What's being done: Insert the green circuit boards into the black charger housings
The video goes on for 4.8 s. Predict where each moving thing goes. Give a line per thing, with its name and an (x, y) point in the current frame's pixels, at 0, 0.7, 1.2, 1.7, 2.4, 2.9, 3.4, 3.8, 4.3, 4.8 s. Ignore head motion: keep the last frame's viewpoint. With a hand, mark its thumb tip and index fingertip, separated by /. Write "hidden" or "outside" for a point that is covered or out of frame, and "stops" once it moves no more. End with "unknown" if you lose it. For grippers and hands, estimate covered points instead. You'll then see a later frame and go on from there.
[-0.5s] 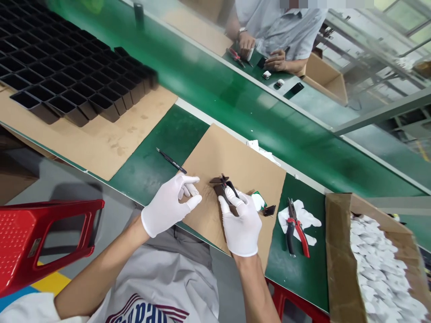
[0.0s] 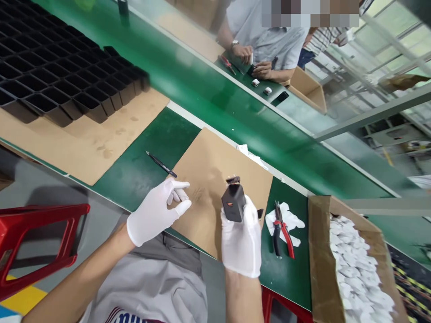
black charger with board inserted: (233, 201) (259, 132) (232, 103) stops
green circuit board with plug cap: (246, 201) (246, 201) (246, 201) (246, 201) (247, 204) (247, 203) (246, 212) (246, 218) (253, 213) (262, 206)
black charger housing: hidden hidden hidden (117, 114) (207, 170) (213, 190) (221, 205) (216, 212) (215, 208) (215, 208)
black charger housing: hidden hidden hidden (123, 101) (218, 164) (218, 166) (218, 166) (218, 166) (218, 166) (219, 171)
left hand: (184, 200)/(189, 188) (184, 190)/(190, 187) (96, 152)/(124, 156) (54, 185)/(65, 178) (209, 183)/(204, 163) (209, 199)/(216, 173) (214, 213)/(224, 186) (208, 218)/(220, 196) (213, 200)/(211, 178) (214, 179)/(227, 161)
right hand: (229, 206)/(242, 186) (258, 132)/(265, 135) (157, 102)/(156, 94) (125, 119)/(134, 124) (242, 202)/(247, 189) (248, 203)/(241, 188) unknown

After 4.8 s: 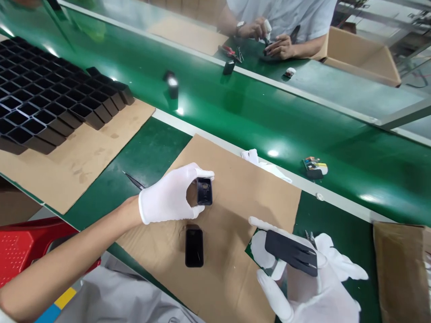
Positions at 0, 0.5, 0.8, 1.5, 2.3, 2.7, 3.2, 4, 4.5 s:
green circuit board with plug cap: (266, 250) (261, 255) (255, 267) (244, 314) (215, 287) (211, 285) (207, 274) outside hidden
black charger housing: (194, 247) (194, 247) (194, 247) (201, 264) (199, 262) (198, 261) (201, 264) (146, 262) (136, 275)
left hand: (199, 202)/(215, 177) (182, 197)/(189, 174) (188, 260)/(191, 217) (200, 284)/(211, 240) (198, 279)/(218, 242) (198, 278)/(218, 240) (206, 286)/(214, 259) (170, 262)/(164, 226) (116, 310)/(154, 222)
right hand: (257, 256)/(261, 229) (251, 256)/(260, 234) (250, 267)/(257, 236) outside/(243, 285) (205, 308)/(222, 259) (201, 299)/(217, 250) (191, 283)/(209, 237) (158, 279)/(163, 260) unknown

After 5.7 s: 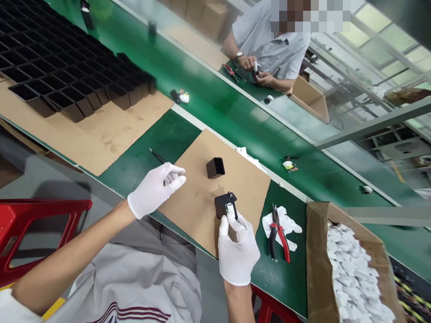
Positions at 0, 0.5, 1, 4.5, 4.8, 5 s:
green circuit board with plug cap: (230, 209) hidden hidden hidden hidden (197, 206)
black charger housing: (224, 205) (230, 205) (240, 212) hidden hidden (194, 204)
red and black pliers: (277, 230) (277, 230) (277, 230) (265, 213) (270, 212) (269, 209)
right hand: (227, 216)/(226, 213) (225, 214)/(230, 205) (248, 215)/(232, 203) (268, 221)/(266, 230) (273, 219)/(267, 226) (270, 212)/(264, 221)

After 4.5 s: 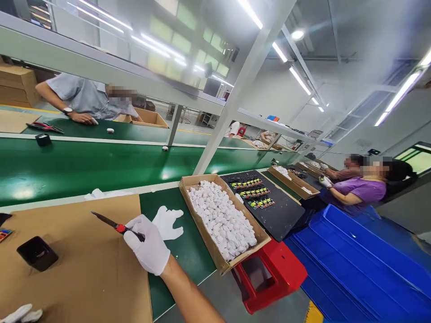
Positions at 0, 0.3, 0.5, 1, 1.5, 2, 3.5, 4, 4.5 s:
green circuit board with plug cap: hidden hidden (42, 309) (59, 301) (55, 315) (53, 314) (61, 297) (76, 268) (88, 244)
red and black pliers: (120, 228) (114, 224) (107, 226) (70, 285) (64, 288) (68, 290) (89, 269) (115, 244) (136, 225)
right hand: (121, 233)/(129, 240) (123, 228)/(126, 237) (118, 225)/(123, 235) (96, 271)/(97, 274) (87, 285)/(91, 283) (93, 285)/(93, 282) (99, 267)/(115, 265) unknown

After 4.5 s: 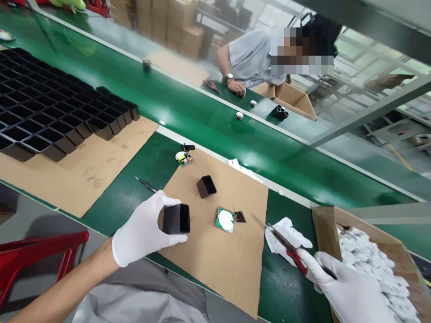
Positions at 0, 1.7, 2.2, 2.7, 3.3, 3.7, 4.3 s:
black charger housing: (176, 219) (198, 160) (195, 163) stops
green circuit board with plug cap: (183, 158) (214, 148) (205, 154) (203, 152) (205, 154) stops
left hand: (180, 229)/(180, 204) (206, 174)/(203, 144) (204, 177)/(198, 152) (206, 174)/(199, 153) (206, 175)/(206, 146) (205, 178)/(203, 145) (206, 176)/(207, 147)
right hand: (290, 244)/(310, 273) (209, 154)/(212, 140) (211, 171)/(208, 142) (204, 168)/(202, 142) (207, 167)/(208, 145) (209, 170)/(211, 147) (212, 171)/(211, 146)

